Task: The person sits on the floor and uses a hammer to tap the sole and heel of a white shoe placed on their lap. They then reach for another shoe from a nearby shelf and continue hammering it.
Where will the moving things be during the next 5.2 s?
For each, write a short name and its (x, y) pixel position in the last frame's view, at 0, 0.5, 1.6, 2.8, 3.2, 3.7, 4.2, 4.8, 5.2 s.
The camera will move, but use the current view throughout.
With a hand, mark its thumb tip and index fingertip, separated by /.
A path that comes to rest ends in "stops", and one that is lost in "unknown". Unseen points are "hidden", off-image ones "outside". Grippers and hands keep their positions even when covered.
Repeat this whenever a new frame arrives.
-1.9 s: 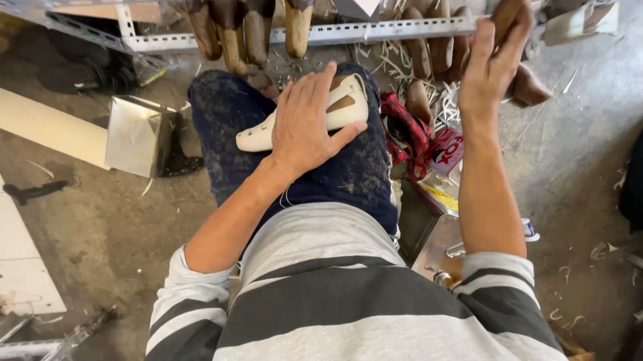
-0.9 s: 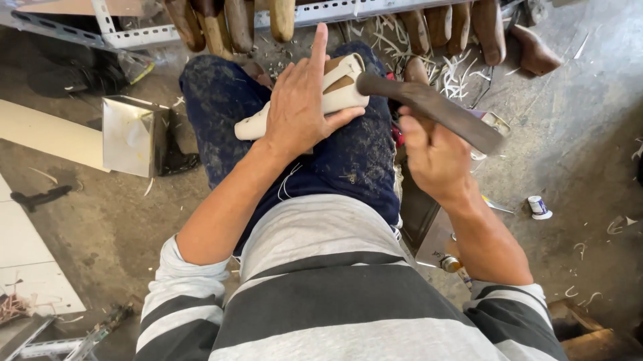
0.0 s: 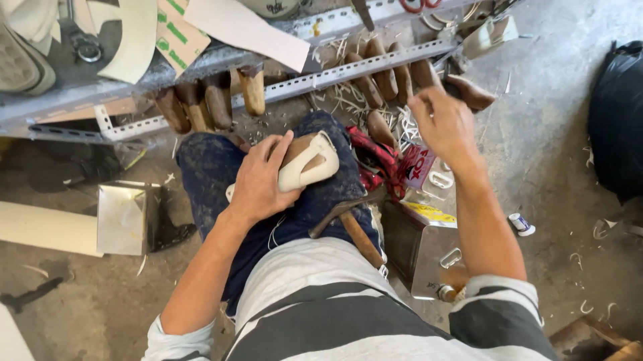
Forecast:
cream cut-out shoe on a wooden last: (286, 170) (268, 168) (270, 171) (271, 170) (270, 169) (265, 168) (274, 161) (277, 166) (280, 162)
cobbler's hammer with wooden handle: (350, 221) (350, 221) (350, 221) (350, 221) (350, 221) (350, 221) (342, 212) (395, 158) (381, 147)
black-handled pincers: hidden outside (367, 161) (336, 191) (394, 114) outside hidden hidden hidden
left hand: (301, 188)/(291, 134) (287, 177)/(273, 135) (285, 167)/(286, 144) (289, 176)/(286, 138) (288, 181)/(283, 134) (289, 178)/(275, 132) (315, 176)/(289, 116) (332, 162)/(279, 108) (330, 160)/(280, 104)
right hand: (408, 101)/(416, 103) outside (375, 180)/(366, 171) (347, 220)/(339, 209) (389, 150)/(386, 142) outside (333, 232)/(356, 219) (384, 168)/(380, 166) (370, 155)/(366, 159)

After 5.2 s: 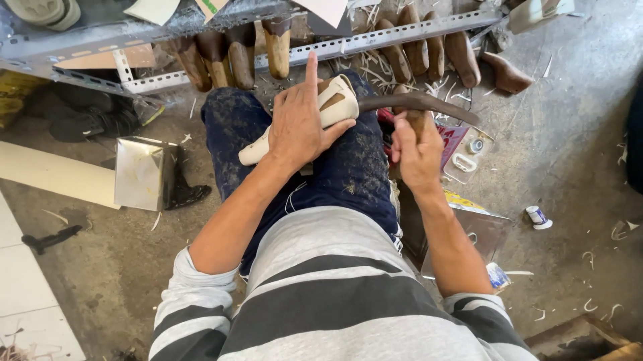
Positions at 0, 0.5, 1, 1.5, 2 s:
cream cut-out shoe on a wooden last: (303, 120) (290, 120) (263, 144) (263, 149) (248, 209)
cobbler's hammer with wooden handle: (416, 110) (411, 119) (311, 181) (317, 141) (323, 270)
left hand: (356, 124)/(311, 55) (313, 149)/(304, 95) (296, 159)/(270, 122) (289, 159)/(263, 124) (307, 261)/(312, 234)
right hand: (402, 120)/(396, 124) (402, 127)/(399, 128) (314, 168)/(323, 155) (328, 137)/(336, 153) (380, 173)/(377, 173)

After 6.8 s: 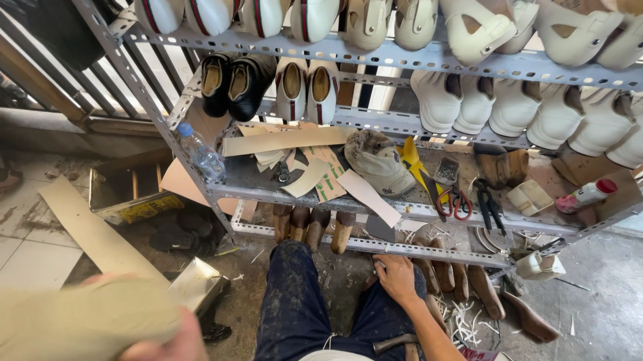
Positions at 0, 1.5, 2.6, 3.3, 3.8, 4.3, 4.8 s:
cream cut-out shoe on a wooden last: (477, 30) (477, 30) (477, 30) (477, 30) (463, 33) (466, 24) (467, 24)
right hand: (375, 262)/(374, 256) (388, 261)/(392, 256) (389, 262)/(393, 264) (394, 232)/(398, 223) (453, 42)/(507, 17) (444, 56)/(493, 32) (443, 59)/(494, 34)

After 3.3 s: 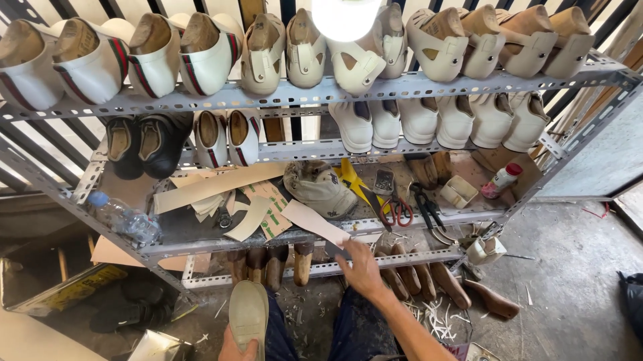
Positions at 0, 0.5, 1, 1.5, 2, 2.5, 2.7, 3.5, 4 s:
right hand: (339, 254)/(341, 243) (334, 75)/(373, 49) (328, 89)/(361, 64) (328, 91)/(362, 66) (327, 86)/(363, 57) (331, 68)/(363, 40) (328, 68)/(363, 36) (461, 27)/(462, 37) (466, 38)/(467, 36)

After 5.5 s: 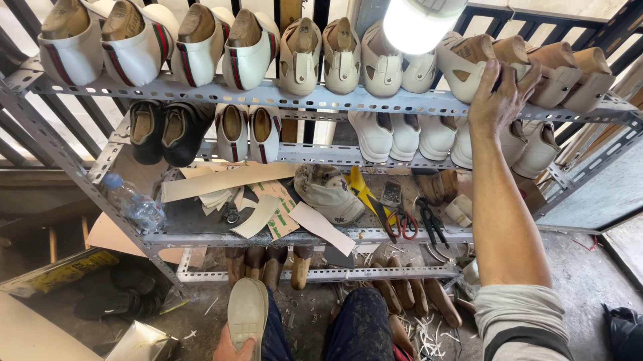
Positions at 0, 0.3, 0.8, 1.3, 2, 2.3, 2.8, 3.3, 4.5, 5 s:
stacked pair of beige rubber soles: (247, 318) (247, 317) (248, 316) (247, 314) (248, 314) (246, 314) (245, 315) (246, 318) (259, 322) (244, 346)
left hand: (253, 331)/(230, 323) (252, 330)/(229, 323) (252, 327)/(230, 318) (252, 326)/(230, 320) (251, 327)/(229, 320) (252, 327)/(228, 320) (250, 328)/(228, 320) (245, 327)/(230, 318) (252, 321)/(246, 312) (240, 349)/(226, 338)
right hand: (495, 62)/(493, 60) (492, 78)/(499, 63) (337, 297)/(342, 289) (337, 294)/(340, 287) (337, 293)/(341, 287) (338, 293)/(340, 286) (338, 292)/(341, 286) (338, 292)/(341, 286) (303, 333)/(299, 322) (247, 169)/(251, 139)

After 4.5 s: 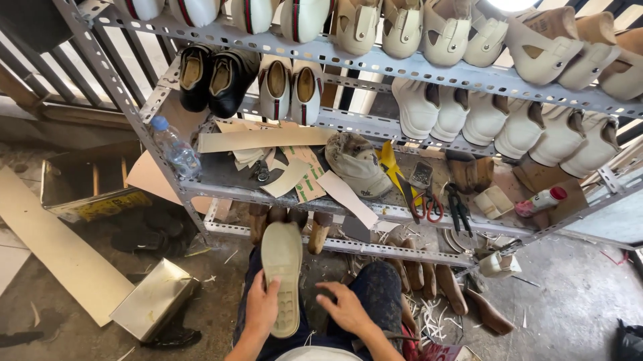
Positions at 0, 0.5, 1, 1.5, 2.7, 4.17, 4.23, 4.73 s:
cobbler's hammer with wooden handle: (392, 339) (392, 339) hidden hidden hidden (392, 348) (393, 349) (381, 354)
stacked pair of beige rubber soles: (281, 278) (264, 297) (262, 283) (262, 286) (262, 283) (230, 152) (231, 153) (226, 158)
left hand: (276, 276)/(270, 268) (261, 300)/(249, 288) (262, 295)/(247, 288) (261, 294)/(249, 287) (261, 293)/(247, 287) (230, 168)/(212, 158) (238, 181)/(221, 167) (278, 287)/(265, 266)
right hand: (321, 295)/(317, 285) (290, 130)/(298, 100) (268, 115)/(275, 80) (266, 113)/(275, 75) (287, 175)/(283, 146) (382, 358)/(399, 360) (386, 358)/(401, 360) outside

